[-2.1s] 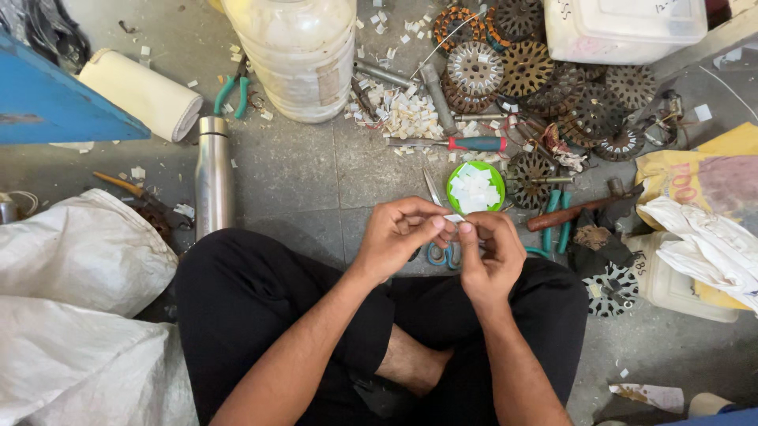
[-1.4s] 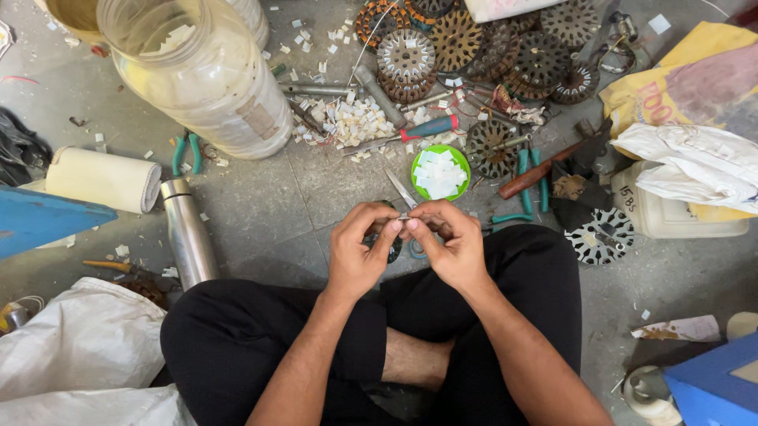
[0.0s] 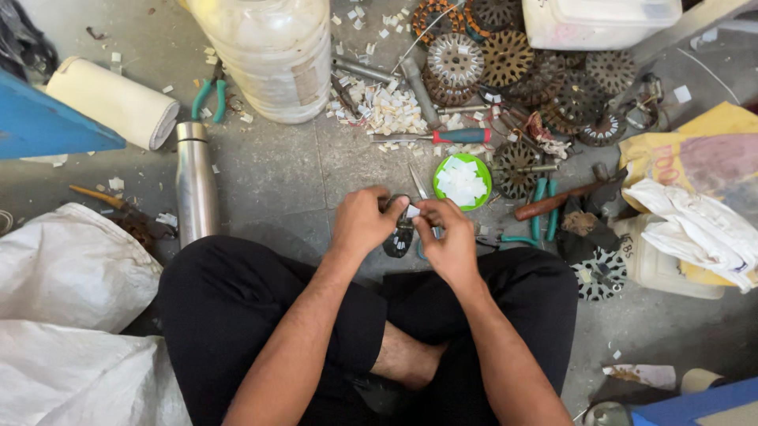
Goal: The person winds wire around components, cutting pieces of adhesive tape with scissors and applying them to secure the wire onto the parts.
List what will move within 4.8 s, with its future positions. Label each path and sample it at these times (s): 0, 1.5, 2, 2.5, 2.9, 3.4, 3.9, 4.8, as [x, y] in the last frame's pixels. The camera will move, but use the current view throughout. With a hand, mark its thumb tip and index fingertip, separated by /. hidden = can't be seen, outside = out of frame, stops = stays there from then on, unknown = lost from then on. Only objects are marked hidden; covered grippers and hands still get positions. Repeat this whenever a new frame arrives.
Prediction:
dark slotted motor stator with shaft: [398, 227] [403, 227] [420, 225] [425, 226] [406, 222] [404, 224] [410, 224] [405, 234]
small white insulation piece: [412, 212] [402, 224] [423, 220] [428, 220] [405, 223] hidden hidden hidden
small white insulation piece: hidden hidden hidden hidden hidden hidden [465, 184] [432, 202]
left hand: [404, 199]/[386, 203] [384, 220]/[389, 206] [410, 227]/[417, 207] [414, 224]/[418, 205] [390, 215]/[395, 199] [402, 212]/[392, 187] [411, 206]/[402, 185] [424, 199]/[432, 187]
right hand: [416, 220]/[419, 205] [406, 225]/[406, 221] [430, 224]/[429, 221] [435, 226]/[436, 222] [413, 228]/[413, 220] [458, 195]/[466, 180] [463, 185]/[469, 179] [426, 222]/[434, 198]

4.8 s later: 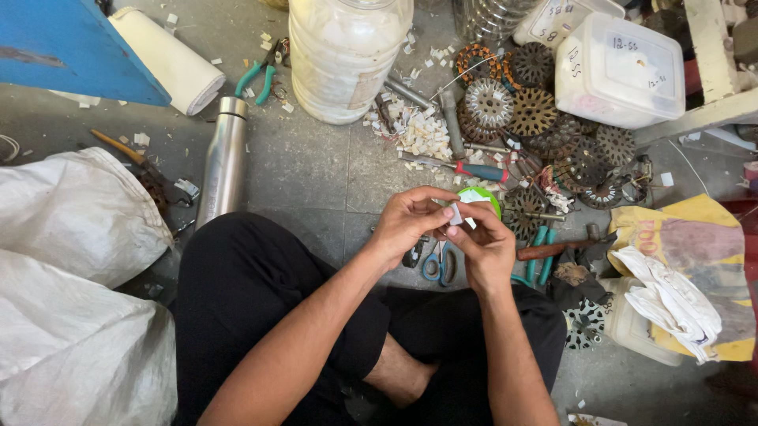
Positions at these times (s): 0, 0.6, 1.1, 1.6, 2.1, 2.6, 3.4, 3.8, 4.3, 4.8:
blue-handled scissors: [441, 246] [441, 246] [441, 246] [441, 246] [441, 246] [439, 230] [468, 254] [447, 259] stops
small white insulation piece: [456, 214] [454, 211] [459, 216] [448, 211] [443, 208] [431, 199] [435, 189] [434, 184] stops
left hand: [450, 211]/[457, 201] [450, 216]/[450, 213] [452, 220]/[452, 214] [444, 213]/[446, 202] [442, 209]/[446, 193] [432, 202]/[432, 191] [435, 190]/[433, 178] [433, 186]/[429, 173] stops
right hand: [447, 232]/[459, 211] [460, 220]/[465, 214] [464, 223]/[468, 220] [449, 223]/[460, 211] [452, 228]/[459, 219] [435, 265]/[444, 255] [476, 296]/[440, 281] [457, 314]/[432, 297] [448, 313]/[432, 297] [449, 315]/[436, 298]

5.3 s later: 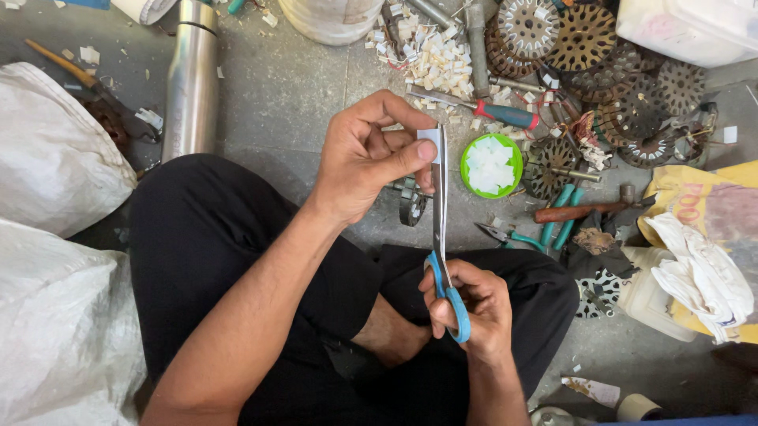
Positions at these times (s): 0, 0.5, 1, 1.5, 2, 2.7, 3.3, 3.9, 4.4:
blue-handled scissors: [439, 240] [437, 239] [444, 239] [455, 219] [463, 226] [463, 226] [463, 226] [442, 206] [411, 254]
small white insulation piece: [429, 144] [424, 146] [423, 146] [463, 187] [471, 194] [473, 195] [473, 204] [444, 154] [425, 143]
left hand: [428, 148]/[425, 133] [422, 148]/[423, 132] [420, 150]/[423, 129] [452, 188]/[459, 174] [465, 196]/[469, 180] [462, 191]/[463, 184] [474, 210]/[475, 196] [440, 161]/[442, 137] [419, 149]/[422, 126]
right hand: [435, 304]/[426, 285] [433, 304]/[426, 286] [435, 298]/[433, 279] [458, 231]/[461, 223] [491, 202]/[502, 188] [475, 210]/[487, 202] [484, 208]/[490, 205] [431, 220]/[452, 212] [440, 327]/[414, 276]

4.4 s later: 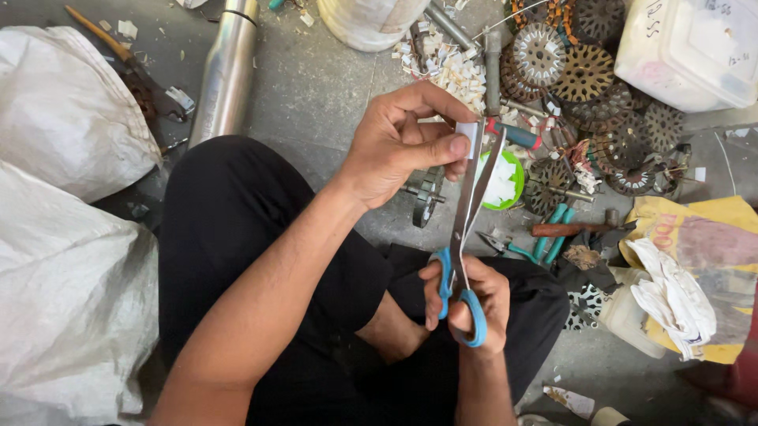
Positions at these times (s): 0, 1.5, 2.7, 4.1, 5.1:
blue-handled scissors: [458, 237] [457, 239] [455, 238] [475, 210] [455, 184]
small white insulation piece: [467, 138] [460, 136] [457, 136] [452, 145] [486, 190]
left hand: [461, 143]/[465, 122] [456, 141]/[460, 121] [454, 141]/[456, 122] [453, 146]/[466, 125] [482, 192]/[485, 183]
right hand: [460, 314]/[429, 268] [446, 306]/[432, 276] [444, 305]/[433, 280] [453, 236]/[475, 227] [488, 195]/[496, 190]

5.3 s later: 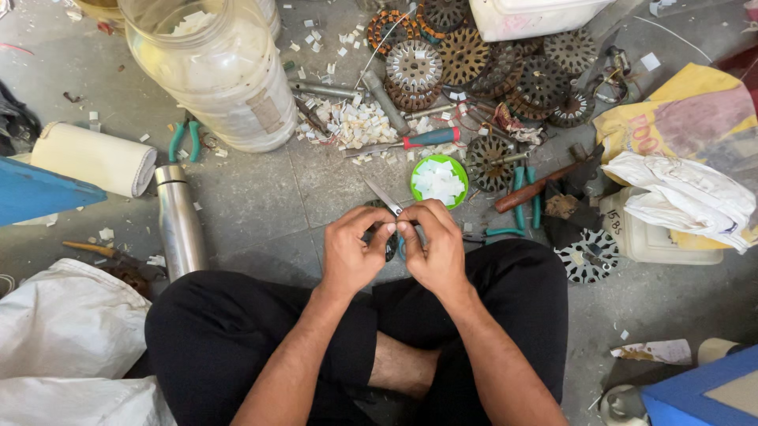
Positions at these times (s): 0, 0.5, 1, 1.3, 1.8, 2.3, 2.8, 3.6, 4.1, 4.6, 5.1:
small white insulation piece: [396, 220] [398, 225] [405, 227] [405, 230] [392, 246] [396, 222] [380, 229] [378, 231] hidden hidden hidden
left hand: [389, 225]/[387, 217] [389, 228]/[391, 219] [396, 233]/[392, 223] [397, 234]/[395, 223] [388, 248]/[383, 246] [381, 234]/[369, 207] [374, 229]/[370, 226] [367, 225]/[365, 219] stops
right hand: [402, 222]/[405, 216] [406, 232]/[408, 222] [414, 234]/[417, 225] [412, 236]/[414, 228] [400, 249]/[402, 245] [398, 233]/[400, 217] [386, 229]/[385, 221] [384, 231]/[384, 229] [445, 201]/[446, 186] [437, 202]/[442, 195] [432, 195]/[440, 186]

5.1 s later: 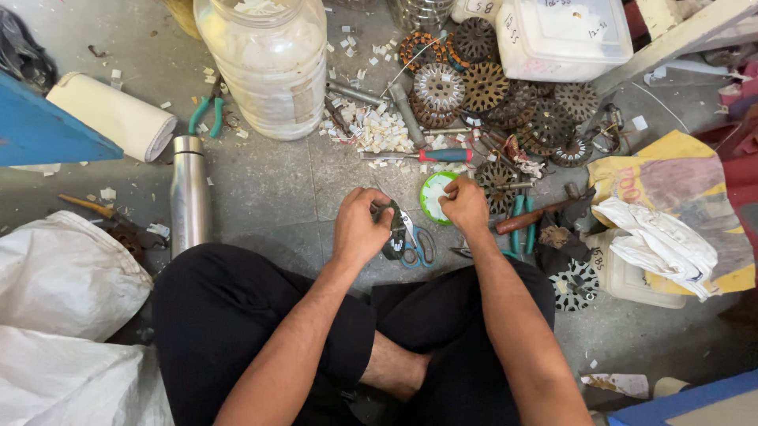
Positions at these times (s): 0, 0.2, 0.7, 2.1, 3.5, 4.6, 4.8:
blue-handled scissors: [409, 226] [409, 226] [409, 226] [409, 226] [410, 225] [412, 257] [410, 262]
small white insulation piece: [444, 195] [445, 194] [409, 203] [409, 207] [382, 196] [362, 183] [360, 184]
left hand: [389, 211]/[385, 205] [390, 212]/[388, 204] [405, 209]/[403, 206] [408, 209]/[419, 192] [381, 198]/[382, 184] [360, 188]/[360, 173] [359, 188]/[357, 173]
right hand: [441, 199]/[449, 191] [441, 197]/[450, 192] [417, 207]/[419, 196] [418, 211]/[429, 194] [414, 256]/[426, 240] [410, 317]/[400, 296] [407, 314]/[399, 295]

